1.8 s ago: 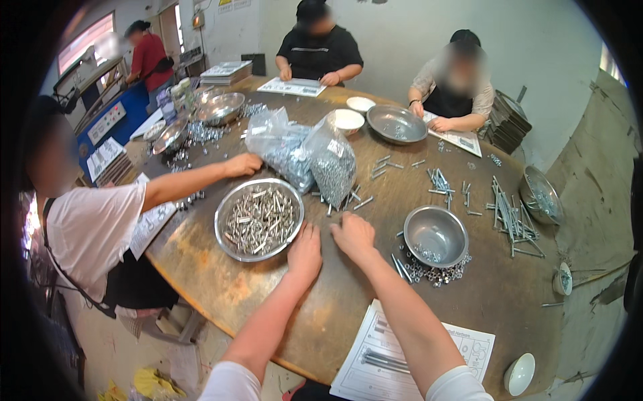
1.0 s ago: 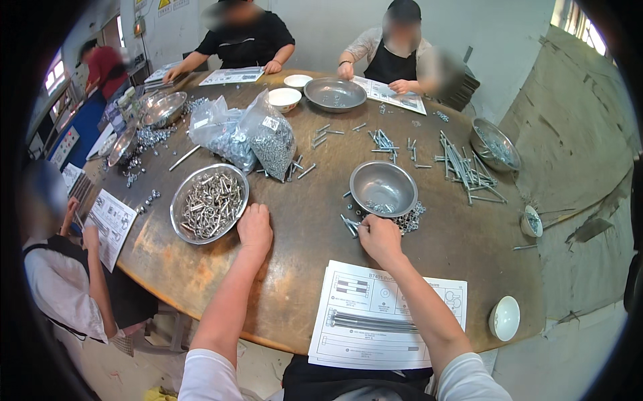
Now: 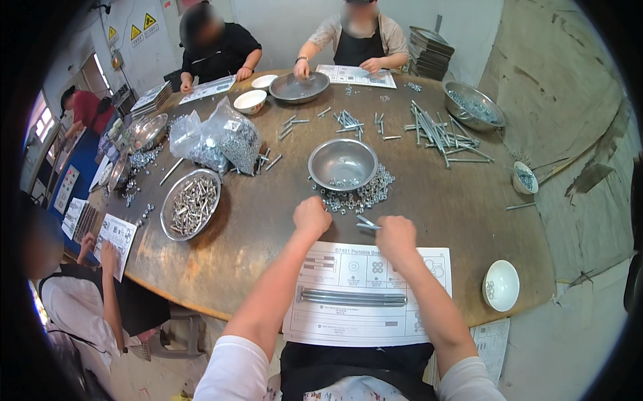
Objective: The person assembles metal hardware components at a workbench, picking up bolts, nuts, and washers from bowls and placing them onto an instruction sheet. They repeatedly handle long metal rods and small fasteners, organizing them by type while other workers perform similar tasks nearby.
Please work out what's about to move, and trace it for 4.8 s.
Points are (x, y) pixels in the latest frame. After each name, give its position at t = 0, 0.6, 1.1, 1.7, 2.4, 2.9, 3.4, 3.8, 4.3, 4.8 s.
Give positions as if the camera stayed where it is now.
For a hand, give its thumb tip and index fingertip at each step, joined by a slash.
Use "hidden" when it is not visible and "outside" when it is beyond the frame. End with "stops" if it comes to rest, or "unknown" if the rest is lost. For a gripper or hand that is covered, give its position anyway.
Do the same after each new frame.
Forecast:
bunch of short bolts: (369, 225) (333, 267) (327, 263) (326, 264) (324, 262) stops
handful of small nuts: hidden hidden hidden hidden hidden hidden hidden (350, 215) (380, 264) (381, 265)
left hand: (324, 214)/(322, 210) (323, 253)/(324, 248) (317, 268)/(319, 255) (314, 270)/(318, 256) (316, 272)/(320, 258) (316, 244)/(318, 234) (346, 220)/(345, 215) (344, 215)/(342, 214) (344, 223)/(344, 219) (377, 284)/(380, 276)
right hand: (383, 232)/(380, 231) (351, 269)/(349, 263) (342, 277)/(348, 261) (345, 277)/(348, 271) (339, 273)/(340, 260) (366, 230)/(364, 222) (365, 217)/(363, 209) (357, 219)/(358, 215) (385, 265)/(386, 261) (397, 265)/(395, 256)

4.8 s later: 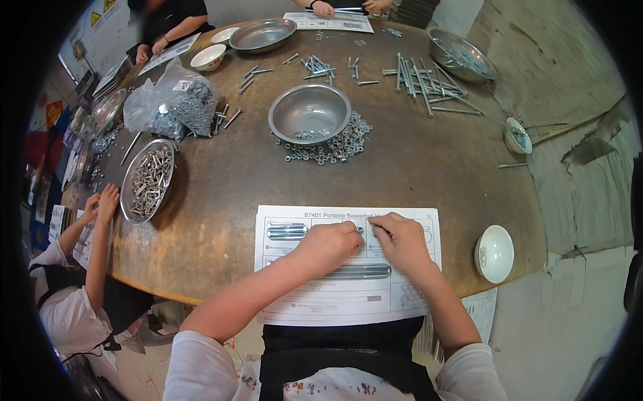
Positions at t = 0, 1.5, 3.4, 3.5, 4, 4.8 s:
small metal washer: hidden (485, 256) (397, 235) stops
pair of metal ring pins: hidden hidden (303, 128) (304, 113) (409, 168) (410, 222)
left hand: (355, 253)/(358, 243) (231, 213)/(233, 209) (303, 121)/(298, 119) (303, 115)/(297, 115) (406, 156)/(406, 162) (405, 220)/(400, 216)
right hand: (377, 230)/(373, 220) (487, 255)/(488, 254) (399, 228)/(403, 229) (398, 226)/(400, 227) (418, 197)/(414, 192) (421, 229)/(422, 224)

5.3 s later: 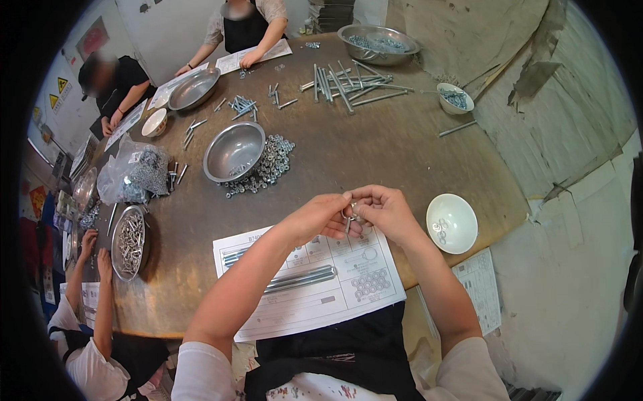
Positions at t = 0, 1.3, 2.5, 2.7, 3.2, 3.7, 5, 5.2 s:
pair of metal ring pins: (351, 215) (356, 224) stops
long metal ring pin: hidden hidden hidden (138, 239) (196, 216) (298, 223) (297, 250) (323, 254)
left hand: (350, 195)/(349, 215) (350, 236)/(345, 237) (149, 244)/(147, 241) (135, 234)/(136, 238) (187, 202)/(194, 210) (268, 204)/(290, 221) (284, 229)/(291, 241) (316, 233)/(320, 247)
right hand: (356, 206)/(350, 198) (370, 220)/(370, 216) (401, 231)/(398, 220) (410, 229)/(407, 221) (304, 234)/(299, 224) (302, 237)/(299, 224) (335, 248)/(332, 232) (337, 235)/(333, 224)

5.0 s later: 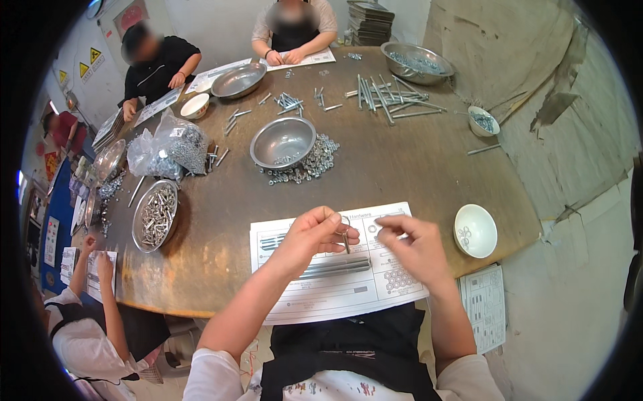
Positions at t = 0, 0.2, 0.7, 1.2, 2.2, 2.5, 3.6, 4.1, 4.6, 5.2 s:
printed instruction sheet: (337, 264) (337, 264) (337, 264) (337, 264) (272, 287) (222, 292) (169, 281) stops
bunch of short bolts: (271, 242) (271, 242) (271, 242) (271, 242) (208, 271) (167, 275) hidden hidden hidden hidden
handful of small nuts: (332, 236) (332, 236) (332, 236) (332, 236) (258, 263) (206, 269) hidden hidden hidden hidden
small metal washer: (372, 229) (372, 229) (372, 229) (372, 229) (296, 256) (238, 263) hidden hidden hidden hidden
pair of metal ring pins: (392, 225) (392, 225) (392, 225) (392, 225) (322, 249) (262, 258) (194, 260) stops
long metal ring pin: (346, 235) (369, 241) (399, 249) (398, 249) (314, 282) (252, 288) hidden hidden hidden hidden
bunch of long bolts: (321, 269) (321, 269) (321, 269) (321, 269) (237, 298) (189, 300) hidden hidden hidden hidden
left hand: (337, 213)/(340, 226) (364, 221)/(364, 235) (389, 253)/(388, 248) (388, 260)/(386, 255) (209, 334)/(209, 333) (171, 333)/(172, 331) (237, 290)/(246, 297) (329, 271)/(325, 277) (320, 278)/(320, 283) (324, 274)/(321, 276)
right hand: (381, 236)/(378, 222) (381, 226)/(378, 216) (410, 246)/(406, 240) (417, 215)/(413, 210) (344, 221)/(343, 220) (282, 232)/(280, 230) (405, 165)/(404, 160) (461, 123)/(461, 117) (495, 88)/(495, 93) (501, 101)/(502, 99)

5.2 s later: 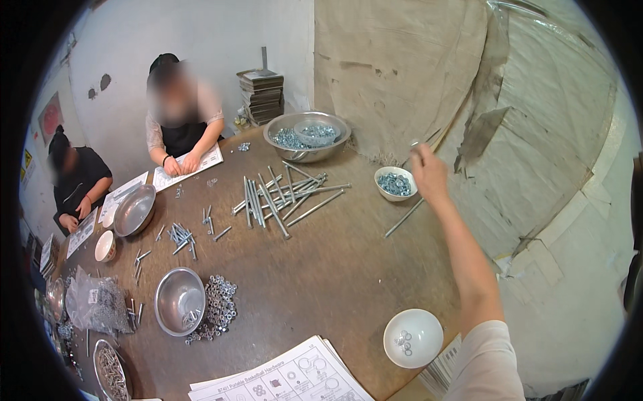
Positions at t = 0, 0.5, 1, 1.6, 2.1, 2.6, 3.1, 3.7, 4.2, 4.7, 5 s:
bunch of long bolts: (409, 157) (386, 218) (337, 220) (271, 349) outside outside stops
left hand: outside outside outside (267, 398)/(264, 383) outside outside outside outside outside (152, 341)/(142, 334) (132, 319)/(122, 324)
right hand: (413, 157)/(413, 153) (365, 219)/(363, 216) (317, 223)/(318, 223) (245, 361)/(243, 350) (276, 380)/(275, 391) outside outside (321, 400)/(320, 391) outside/(311, 397) (215, 386)/(206, 368) (117, 334)/(110, 308)

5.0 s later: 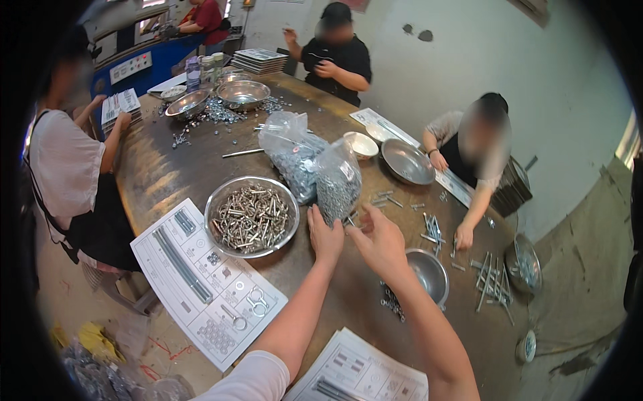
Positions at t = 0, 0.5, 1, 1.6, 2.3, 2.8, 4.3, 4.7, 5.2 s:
clear bag of small fasteners: (338, 183) (346, 186) (368, 188) (346, 190) stops
bunch of short bolts: hidden hidden hidden (385, 255) (343, 270) (322, 290) (354, 354) stops
left hand: (337, 220)/(316, 205) (352, 228)/(336, 208) (346, 210)/(334, 198) (382, 245)/(373, 235) (336, 263)/(339, 259) (309, 296)/(309, 286) (335, 335)/(332, 328) (351, 342)/(358, 337) (338, 356)/(352, 345)
right hand: (350, 230)/(366, 206) (356, 174)/(354, 169) (386, 168)/(384, 168) (338, 181)/(347, 169) (371, 257)/(372, 256) (346, 292)/(349, 284) (359, 368)/(365, 366) (353, 366)/(369, 363) (357, 366)/(368, 355)

